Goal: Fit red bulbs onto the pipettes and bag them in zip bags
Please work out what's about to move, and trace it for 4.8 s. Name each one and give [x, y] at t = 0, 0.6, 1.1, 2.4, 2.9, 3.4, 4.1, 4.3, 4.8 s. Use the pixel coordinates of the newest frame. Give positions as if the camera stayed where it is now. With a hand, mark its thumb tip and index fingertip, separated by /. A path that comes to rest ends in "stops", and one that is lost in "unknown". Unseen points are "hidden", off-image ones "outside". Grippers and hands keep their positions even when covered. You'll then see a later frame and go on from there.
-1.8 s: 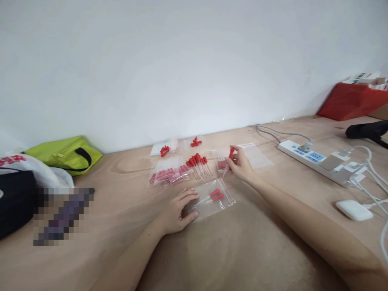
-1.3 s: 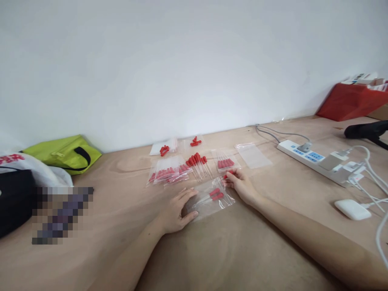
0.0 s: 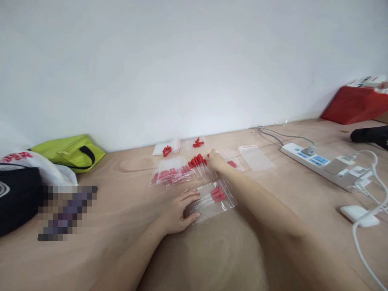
pipette with red bulb: hidden [239, 171] [216, 189] hidden hidden hidden hidden hidden hidden
pipette with red bulb: hidden hidden hidden hidden hidden hidden [241, 187] [239, 186] [224, 197]
right hand: [206, 162]/[206, 153] [237, 167]/[242, 164] [221, 182]/[225, 182] [227, 179]/[224, 172] unknown

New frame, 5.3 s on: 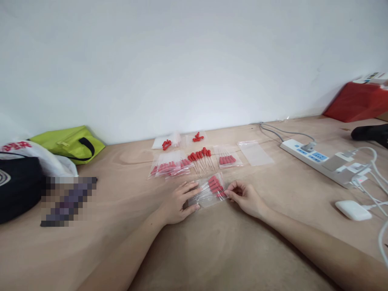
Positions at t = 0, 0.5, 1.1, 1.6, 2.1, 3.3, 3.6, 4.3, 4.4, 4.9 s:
clear zip bag: [207, 192] [209, 193] [227, 158] stops
clear zip bag: [256, 154] [256, 154] [256, 154] [256, 154] [247, 150] [194, 196] [194, 197] [193, 196] [194, 196] [196, 193]
left hand: [198, 206]/[203, 190] [196, 209]/[203, 191] [193, 201]/[197, 183] [194, 201]/[198, 186] [194, 201]/[200, 190] [202, 209]/[201, 187] unknown
right hand: [224, 191]/[228, 194] [220, 183]/[225, 179] [240, 151]/[243, 154] [238, 157]/[245, 155] [247, 150]/[249, 154] [221, 197]/[215, 198] [220, 198]/[211, 196] [214, 226]/[201, 206] [215, 225]/[200, 207] [217, 199]/[212, 196]

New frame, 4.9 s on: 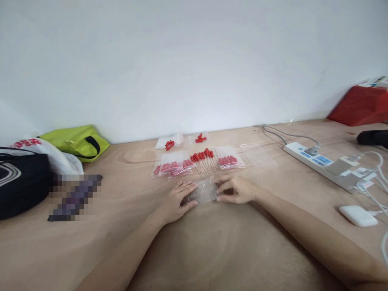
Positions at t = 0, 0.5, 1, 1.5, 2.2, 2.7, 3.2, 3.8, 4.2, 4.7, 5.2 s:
clear zip bag: [200, 192] [202, 190] [202, 190] [206, 190] [207, 191] stops
pipette with red bulb: hidden hidden [220, 151] [222, 175] [211, 194] [210, 197] stops
pipette with red bulb: hidden hidden hidden hidden hidden hidden [207, 157] [235, 174] [214, 193] [209, 194] [209, 194]
left hand: [196, 202]/[198, 186] [196, 203]/[199, 186] [196, 203]/[199, 186] [198, 201]/[200, 185] [196, 202]/[199, 192] [197, 206]/[201, 192] [197, 206]/[201, 193] [199, 206]/[201, 190] [198, 205]/[200, 188] [198, 205]/[201, 191] [198, 206]/[200, 192]
right hand: [219, 199]/[215, 197] [208, 154]/[208, 149] [218, 151]/[219, 141] [223, 175]/[227, 171] [220, 193]/[215, 194] [208, 161]/[207, 162] [208, 159]/[207, 150] [236, 169]/[240, 166] [219, 192]/[218, 194] [213, 162]/[211, 162] [205, 159]/[205, 154]

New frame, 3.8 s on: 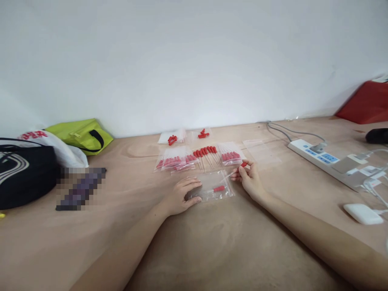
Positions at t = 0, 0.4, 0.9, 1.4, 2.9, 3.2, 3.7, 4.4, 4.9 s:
pipette with red bulb: [237, 170] [216, 188] [211, 188] [211, 188] [211, 188] [211, 188] [211, 188] [211, 188] hidden
pipette with red bulb: hidden hidden hidden hidden [216, 154] [216, 154] [217, 153] [240, 167] [223, 181]
right hand: [238, 165]/[242, 162] [221, 186]/[220, 189] [215, 157]/[212, 157] [207, 154]/[207, 149] [224, 172]/[228, 180] [221, 154]/[219, 151] [217, 154]/[219, 152] [237, 166]/[244, 158] [223, 182]/[226, 181]

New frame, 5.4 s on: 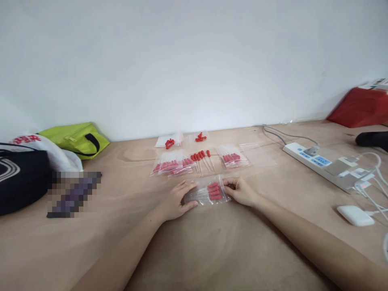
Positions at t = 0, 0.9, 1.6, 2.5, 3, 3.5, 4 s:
clear zip bag: [206, 191] [207, 191] [207, 190] [206, 189] [208, 190] [216, 181] [226, 155]
pipette with red bulb: [210, 158] [229, 157] [219, 177] [207, 183] hidden hidden hidden
right hand: [222, 187]/[218, 191] [227, 154]/[232, 142] [223, 174]/[225, 175] [214, 177]/[217, 182] [217, 174]/[220, 175] [226, 164]/[231, 168] [235, 156]/[239, 159]

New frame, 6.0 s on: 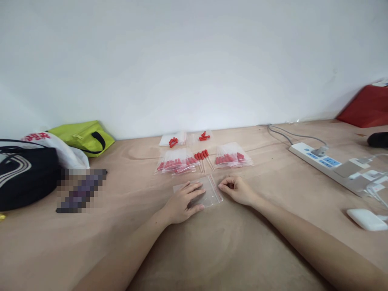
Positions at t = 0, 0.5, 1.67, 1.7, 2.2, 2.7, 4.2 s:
clear zip bag: [200, 193] [200, 193] [199, 194] [199, 194] [200, 191] [205, 190] [211, 190]
pipette with red bulb: [208, 158] [208, 158] [208, 158] [208, 158] [208, 158] [208, 157] [224, 182]
right hand: [219, 186]/[221, 192] [220, 196]/[224, 200] [214, 213]/[207, 201] [214, 216]/[206, 200] [218, 202]/[210, 198] [209, 159]/[207, 156] [229, 184]/[229, 180]

